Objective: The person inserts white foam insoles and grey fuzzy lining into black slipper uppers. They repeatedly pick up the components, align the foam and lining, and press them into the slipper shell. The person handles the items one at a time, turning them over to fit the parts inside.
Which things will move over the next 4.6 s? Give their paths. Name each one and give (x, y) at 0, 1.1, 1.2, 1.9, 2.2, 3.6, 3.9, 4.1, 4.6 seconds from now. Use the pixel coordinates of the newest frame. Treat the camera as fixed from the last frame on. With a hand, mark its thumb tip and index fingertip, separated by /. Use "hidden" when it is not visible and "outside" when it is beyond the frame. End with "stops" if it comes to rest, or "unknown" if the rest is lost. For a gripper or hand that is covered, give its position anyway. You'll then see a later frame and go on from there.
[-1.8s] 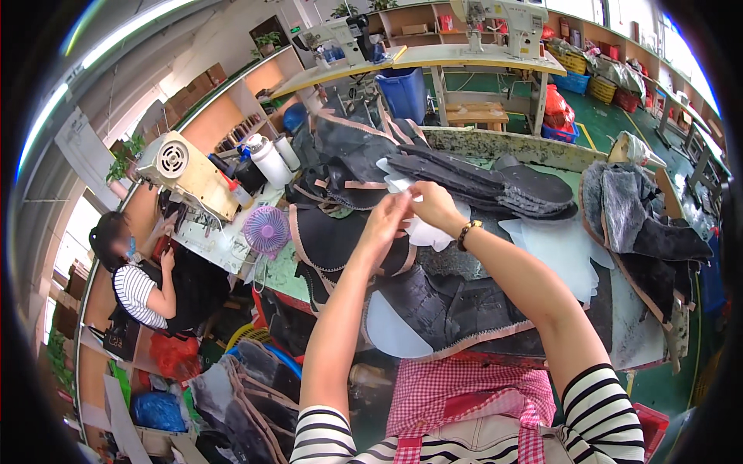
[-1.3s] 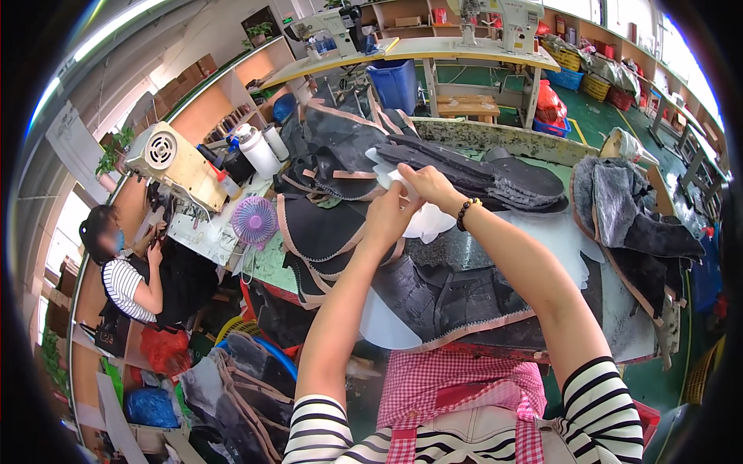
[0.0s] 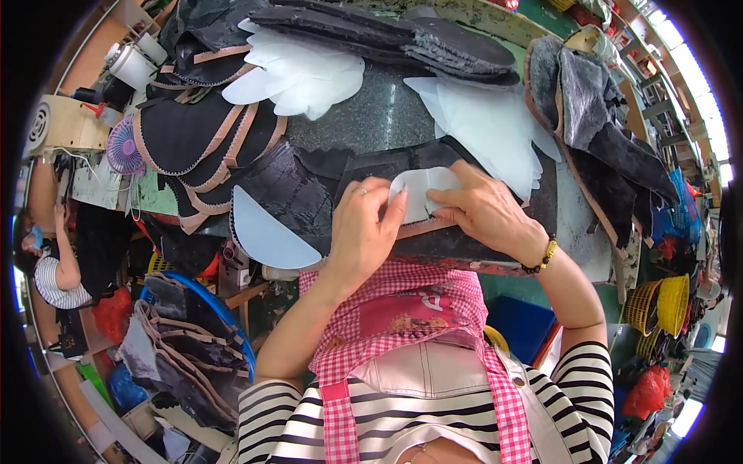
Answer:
black slipper upper with tan trim: (342, 197) (465, 303) (481, 320) (636, 176) (596, 174) (454, 249) (409, 260) (417, 268) (431, 271)
dark grey fuzzy lining: (383, 28) (383, 28) (383, 28) (383, 28) (401, 26) (427, 137) (453, 192) (460, 198) (437, 199)
left hand: (411, 205)/(395, 205) (416, 355)/(454, 291) (431, 369)/(478, 319) (377, 30)/(387, 6) (387, 27)/(390, 21) (360, 119)/(362, 135) (362, 180)/(378, 209) (357, 224)/(370, 221) (390, 276)/(398, 239)
right hand: (445, 215)/(436, 193) (488, 368)/(515, 292) (535, 340)/(507, 279) (646, 223)/(644, 197) (619, 229)/(609, 216) (510, 256)/(475, 229) (478, 277)/(442, 251) (482, 283)/(447, 259) (480, 273)/(452, 227)

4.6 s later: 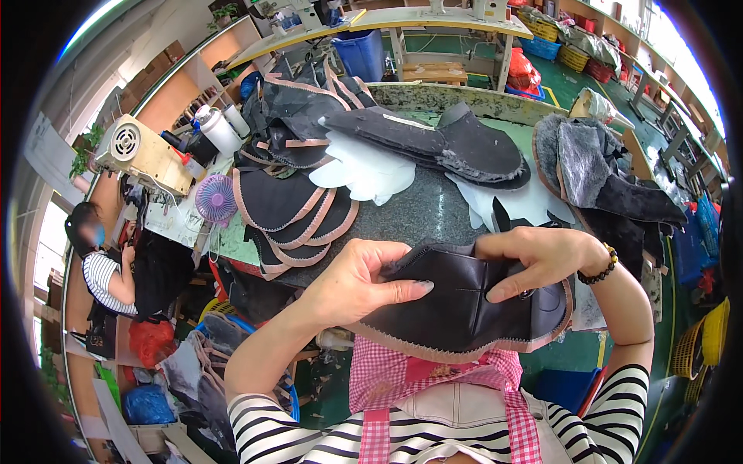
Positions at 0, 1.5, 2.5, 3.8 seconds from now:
black slipper upper with tan trim: (459, 304) (424, 374) (443, 366) (431, 351)
dark grey fuzzy lining: (459, 249) (455, 342) (469, 282) (437, 297)
left hand: (427, 294)/(434, 274) (372, 389)/(384, 370) (408, 369)/(416, 357) (413, 328)/(418, 310)
right hand: (490, 296)/(472, 271) (481, 360)/(487, 333) (485, 349)/(487, 322) (471, 288)/(433, 212)

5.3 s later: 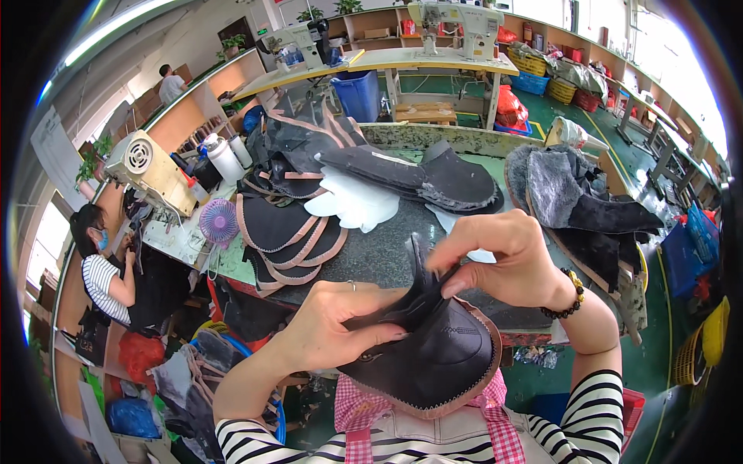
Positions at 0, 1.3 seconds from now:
black slipper upper with tan trim: (430, 351) (400, 373)
dark grey fuzzy lining: (420, 284) (421, 310)
left hand: (399, 335)/(413, 291) (403, 331)/(398, 321)
right hand: (447, 289)/(431, 257) (428, 324)/(440, 317)

